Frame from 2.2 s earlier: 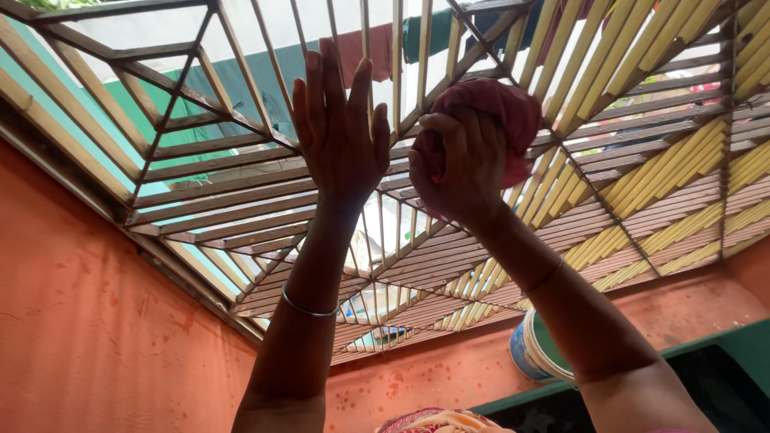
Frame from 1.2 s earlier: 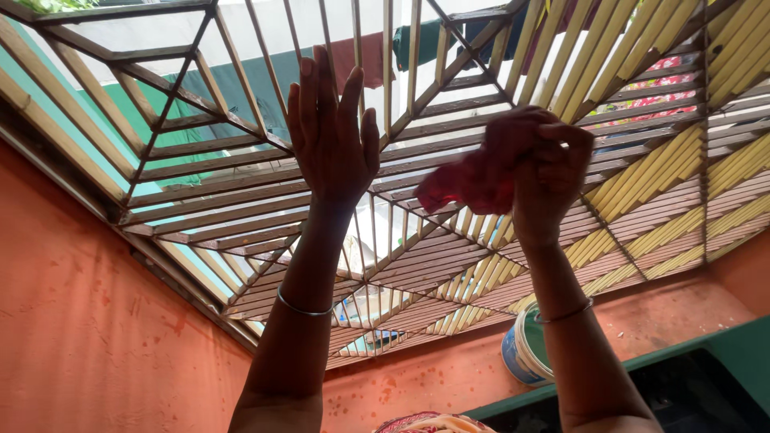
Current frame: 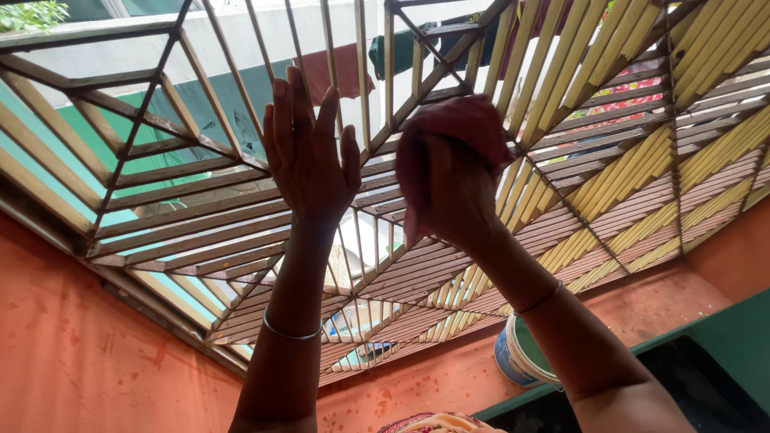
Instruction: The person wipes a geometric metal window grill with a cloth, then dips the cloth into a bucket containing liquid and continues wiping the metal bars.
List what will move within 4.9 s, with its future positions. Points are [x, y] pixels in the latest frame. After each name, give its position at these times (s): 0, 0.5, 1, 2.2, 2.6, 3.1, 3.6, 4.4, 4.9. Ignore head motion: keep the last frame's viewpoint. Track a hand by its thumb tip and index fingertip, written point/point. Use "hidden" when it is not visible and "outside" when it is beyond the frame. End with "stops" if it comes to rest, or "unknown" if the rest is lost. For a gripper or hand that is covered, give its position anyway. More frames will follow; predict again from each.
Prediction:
maroon cloth: [450, 142] [454, 137] [456, 134] [436, 156] [453, 152] [446, 153] [429, 176] [525, 159] [481, 166]
left hand: [345, 124]/[332, 88] [340, 124]/[328, 91] [348, 121]/[338, 88] [363, 137]/[349, 106] [368, 146]/[356, 115] [350, 160]/[336, 132] [341, 170]/[329, 145] [355, 171]/[348, 147] [330, 178]/[322, 159]
right hand: [409, 168]/[420, 130] [435, 187]/[432, 120] [426, 158]/[436, 111] [424, 172]/[424, 149] [419, 163]/[429, 132] [420, 169]/[439, 125] [397, 182]/[404, 150] [476, 171]/[490, 141] [452, 179]/[455, 150]

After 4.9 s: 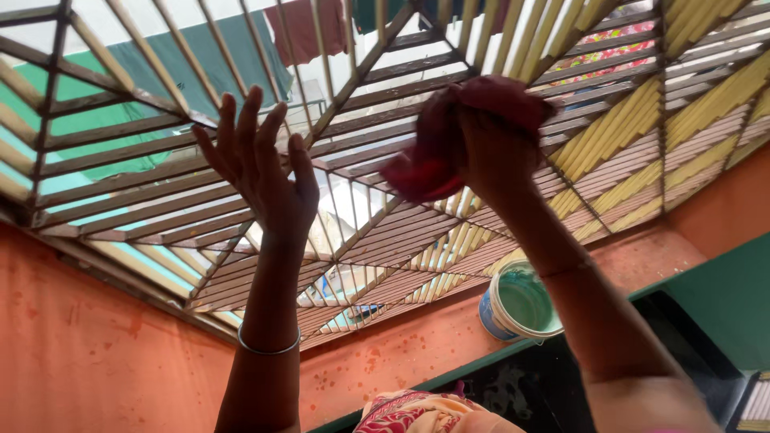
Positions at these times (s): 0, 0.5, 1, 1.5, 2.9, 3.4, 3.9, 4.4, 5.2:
maroon cloth: [467, 127] [375, 142] [472, 135] [377, 153] [461, 137] [486, 134] [401, 170] [486, 143] [365, 189]
left hand: [297, 133]/[287, 109] [316, 136]/[309, 111] [320, 153]/[315, 128] [284, 160]/[277, 137] [315, 159]/[308, 136] [309, 154]/[302, 130] [295, 157]/[291, 129] [313, 187]/[304, 157] [308, 207]/[291, 167]
right hand: [436, 142]/[440, 108] [358, 154]/[367, 122] [446, 131]/[458, 110] [378, 154]/[385, 122] [422, 124]/[440, 110] [440, 155]/[456, 129] [393, 169]/[408, 145] [418, 157]/[432, 136] [378, 182]/[386, 162]

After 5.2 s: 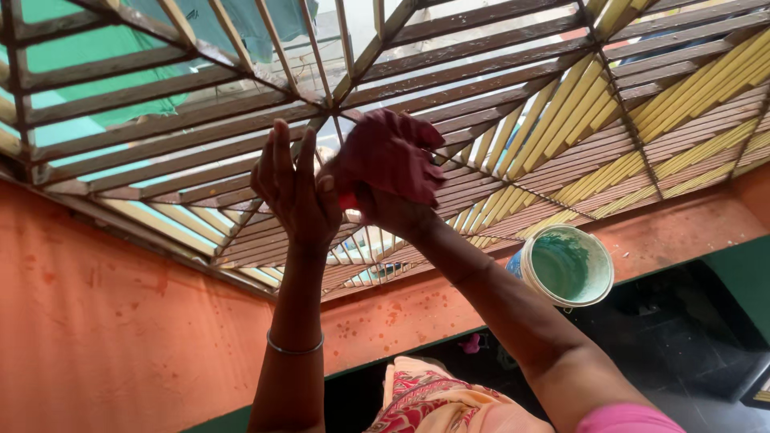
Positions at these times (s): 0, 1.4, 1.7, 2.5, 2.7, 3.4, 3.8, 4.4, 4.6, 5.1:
maroon cloth: [387, 156] [413, 153] [515, 146] [472, 155] [446, 155] [460, 167] [482, 159] [474, 155] [488, 167] [461, 161]
left hand: [327, 178]/[308, 132] [327, 155]/[309, 120] [345, 156]/[330, 122] [340, 157]/[326, 123] [320, 157]/[305, 126] [336, 153]/[319, 124] stops
right hand: [402, 149]/[412, 127] [433, 141]/[427, 128] [465, 133]/[471, 117] [422, 148]/[426, 126] [451, 136]/[456, 112] [423, 171]/[424, 143] [446, 171]/[448, 139] [451, 173]/[452, 150] [434, 172]/[438, 147] [428, 174]/[433, 143]

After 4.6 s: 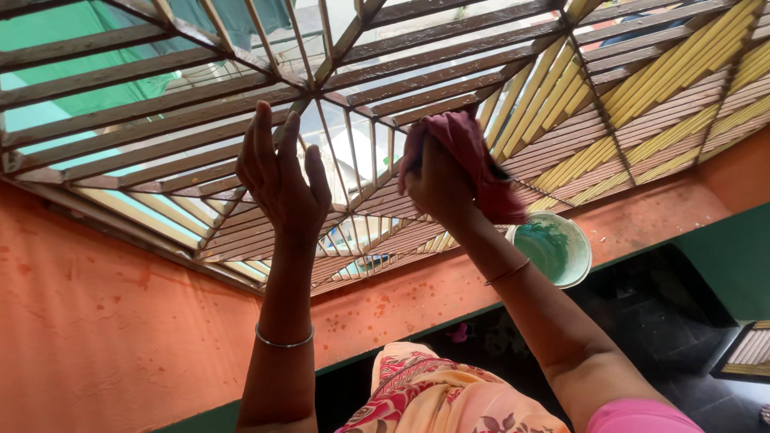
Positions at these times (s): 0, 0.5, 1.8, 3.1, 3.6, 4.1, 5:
maroon cloth: [463, 156] [436, 152] [412, 260] [410, 169] [396, 164] [408, 165] [450, 157]
left hand: [308, 143]/[289, 116] [309, 145]/[291, 116] [378, 234]/[370, 226] [380, 190]/[383, 184] [373, 202]/[375, 186] [380, 204]/[380, 186] [423, 209]/[416, 174]
right hand: [410, 164]/[412, 138] [404, 166]/[408, 134] [429, 248]/[434, 232] [405, 172]/[413, 125] [386, 157]/[384, 124] [397, 155]/[403, 146] [489, 104]/[456, 99]

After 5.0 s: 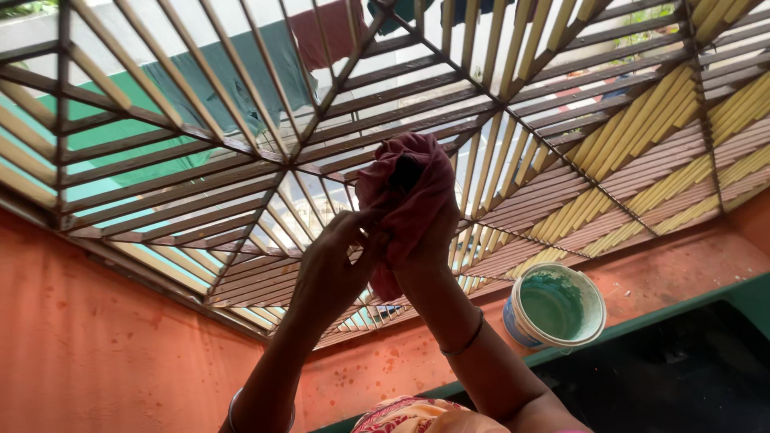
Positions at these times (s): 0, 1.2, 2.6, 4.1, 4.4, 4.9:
maroon cloth: [407, 198] [396, 179] [475, 149] [380, 150] [417, 180] [476, 114]
left hand: [387, 242]/[381, 213] [380, 245]/[381, 205] [440, 224]/[438, 182] [348, 237]/[356, 203] [377, 238]/[380, 209] [429, 176]/[430, 143]
right hand: [436, 156]/[406, 153] [406, 136]/[389, 139] [517, 99]/[478, 109] [412, 108]/[396, 105] [450, 129]/[408, 129] [526, 68]/[488, 84]

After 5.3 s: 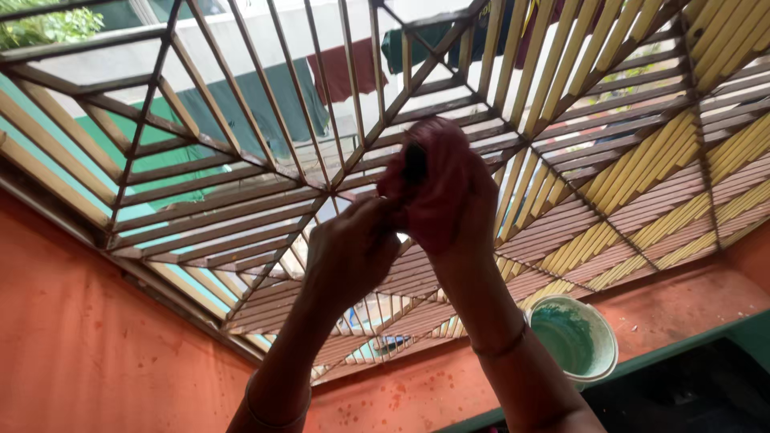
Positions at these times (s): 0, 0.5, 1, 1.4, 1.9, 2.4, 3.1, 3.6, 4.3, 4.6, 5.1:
maroon cloth: [431, 180] [473, 127] [492, 122] [465, 104] [461, 129] [443, 81] [393, 141] [366, 148] [368, 141] [381, 160] [359, 150]
left hand: [388, 227]/[394, 200] [430, 183]/[440, 155] [432, 204]/[446, 179] [444, 194]/[450, 174] [423, 232]/[430, 201] [414, 219]/[421, 193] [354, 248]/[362, 221] [354, 250]/[360, 220] [348, 253]/[352, 226] [349, 261]/[357, 235] [350, 264]/[361, 241]
right hand: [468, 141]/[427, 133] [515, 89]/[484, 80] [508, 108]/[521, 37] [468, 90]/[482, 21] [454, 108]/[477, 50] [414, 82]/[379, 27] [379, 142]/[356, 114] [356, 150]/[345, 130] [351, 134]/[349, 127] [378, 145]/[372, 144] [351, 165]/[345, 138]

